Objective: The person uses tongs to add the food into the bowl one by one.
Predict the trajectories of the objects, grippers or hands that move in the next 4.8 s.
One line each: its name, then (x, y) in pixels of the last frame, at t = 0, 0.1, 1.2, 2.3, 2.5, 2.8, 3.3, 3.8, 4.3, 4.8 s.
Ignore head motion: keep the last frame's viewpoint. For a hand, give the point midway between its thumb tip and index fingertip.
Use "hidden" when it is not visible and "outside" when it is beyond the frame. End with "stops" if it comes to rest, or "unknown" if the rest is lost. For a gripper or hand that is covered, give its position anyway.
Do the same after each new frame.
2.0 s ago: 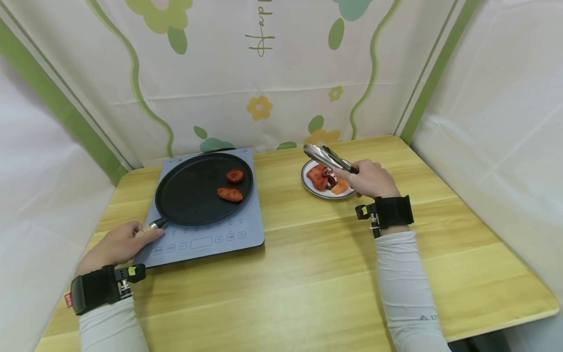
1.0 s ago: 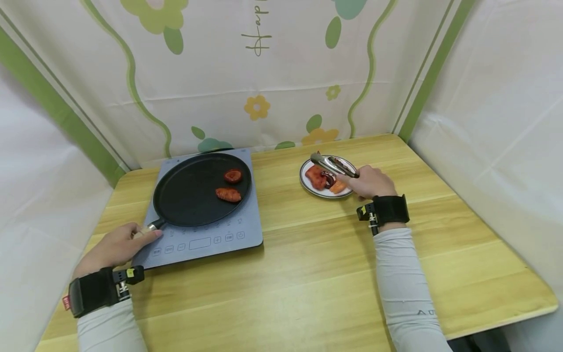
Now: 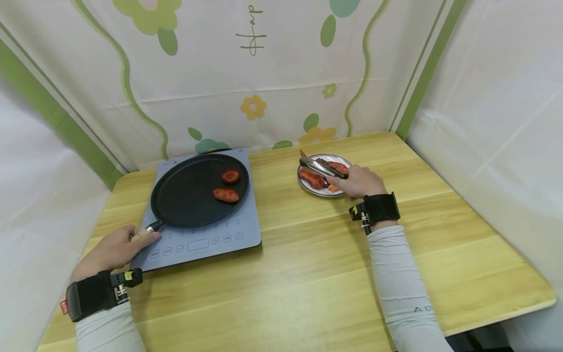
metal tongs: (324, 169) (323, 170) (317, 174) (318, 176) (314, 176) (312, 178) (312, 175) (317, 168) (324, 168) (327, 166)
whole red chicken wing: (311, 176) (310, 177) (307, 167) (306, 167) (304, 167) (305, 169) (305, 167) (307, 162) stops
right hand: (338, 187) (338, 189) (330, 188) (335, 190) (329, 189) (323, 189) (322, 188) (327, 179) (334, 181) (334, 180)

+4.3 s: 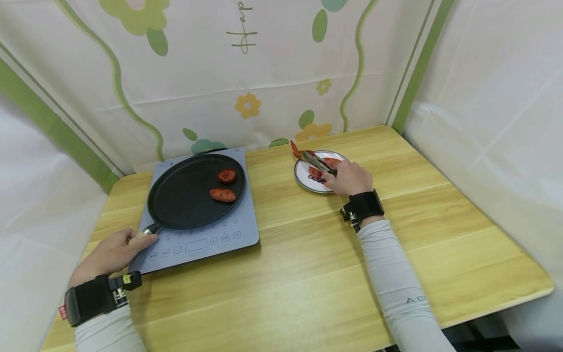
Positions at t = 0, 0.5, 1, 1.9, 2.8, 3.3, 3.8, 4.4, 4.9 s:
metal tongs: (320, 164) (323, 163) (324, 159) (320, 157) (317, 155) (312, 156) (307, 155) (299, 157) (294, 158)
whole red chicken wing: (306, 156) (304, 157) (302, 154) (298, 151) (293, 148) (288, 149) (282, 149) (276, 151) (269, 153)
right hand: (331, 178) (331, 177) (332, 176) (325, 170) (321, 167) (318, 170) (314, 171) (309, 172) (304, 173)

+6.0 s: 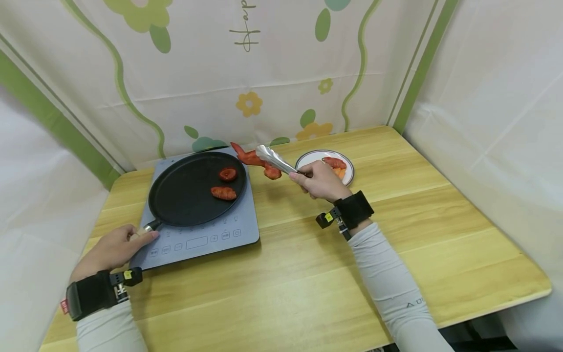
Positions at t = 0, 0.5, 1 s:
metal tongs: (281, 163) (274, 162) (267, 163)
whole red chicken wing: (256, 160) (249, 161) (241, 160)
right hand: (293, 181) (287, 181) (282, 182)

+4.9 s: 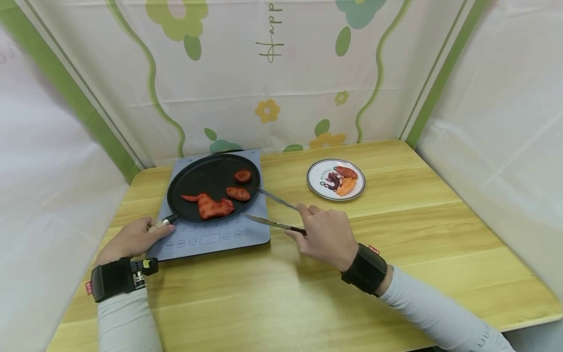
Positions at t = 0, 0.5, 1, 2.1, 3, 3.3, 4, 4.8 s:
metal tongs: (280, 213) (302, 219) (325, 216) (346, 193) (342, 184) (340, 183) stops
right hand: (293, 223) (317, 228) (342, 228) (365, 205) (360, 197) stops

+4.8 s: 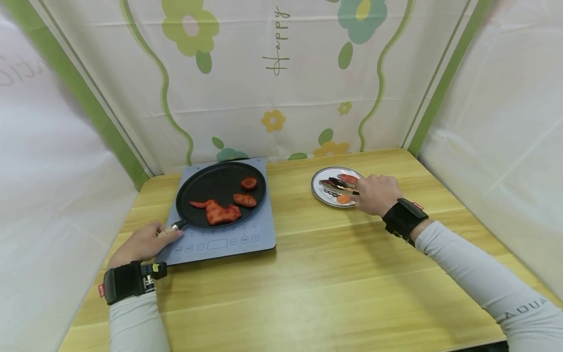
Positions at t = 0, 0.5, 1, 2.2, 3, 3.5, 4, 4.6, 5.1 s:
metal tongs: (341, 187) (341, 186) (339, 183) (321, 177) (297, 170) (282, 170) (266, 168) (255, 168) (251, 170)
dark red octopus tentacle: (333, 183) (332, 181) (329, 178) (311, 172) (284, 167) (270, 166) (255, 164) (244, 166) (241, 167)
right hand: (360, 201) (360, 200) (359, 198) (342, 190) (315, 183) (299, 182) (282, 181) (269, 180) (264, 181)

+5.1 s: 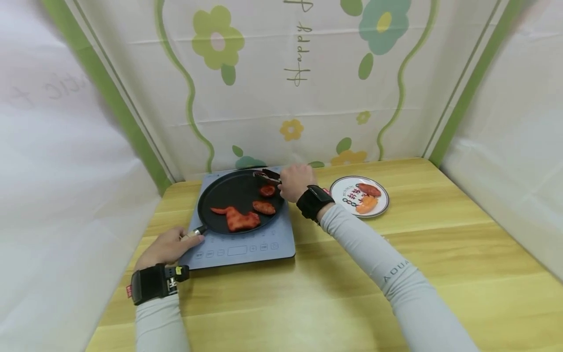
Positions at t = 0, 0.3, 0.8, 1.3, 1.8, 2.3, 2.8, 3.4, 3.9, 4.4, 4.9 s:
metal tongs: (271, 177) (269, 179) (272, 178) (283, 180) (294, 184) (316, 189) (358, 181) (373, 186) (382, 191) stops
right hand: (283, 188) (282, 188) (284, 188) (299, 192) (313, 198) (331, 198) (374, 193) (391, 200) (402, 207) stops

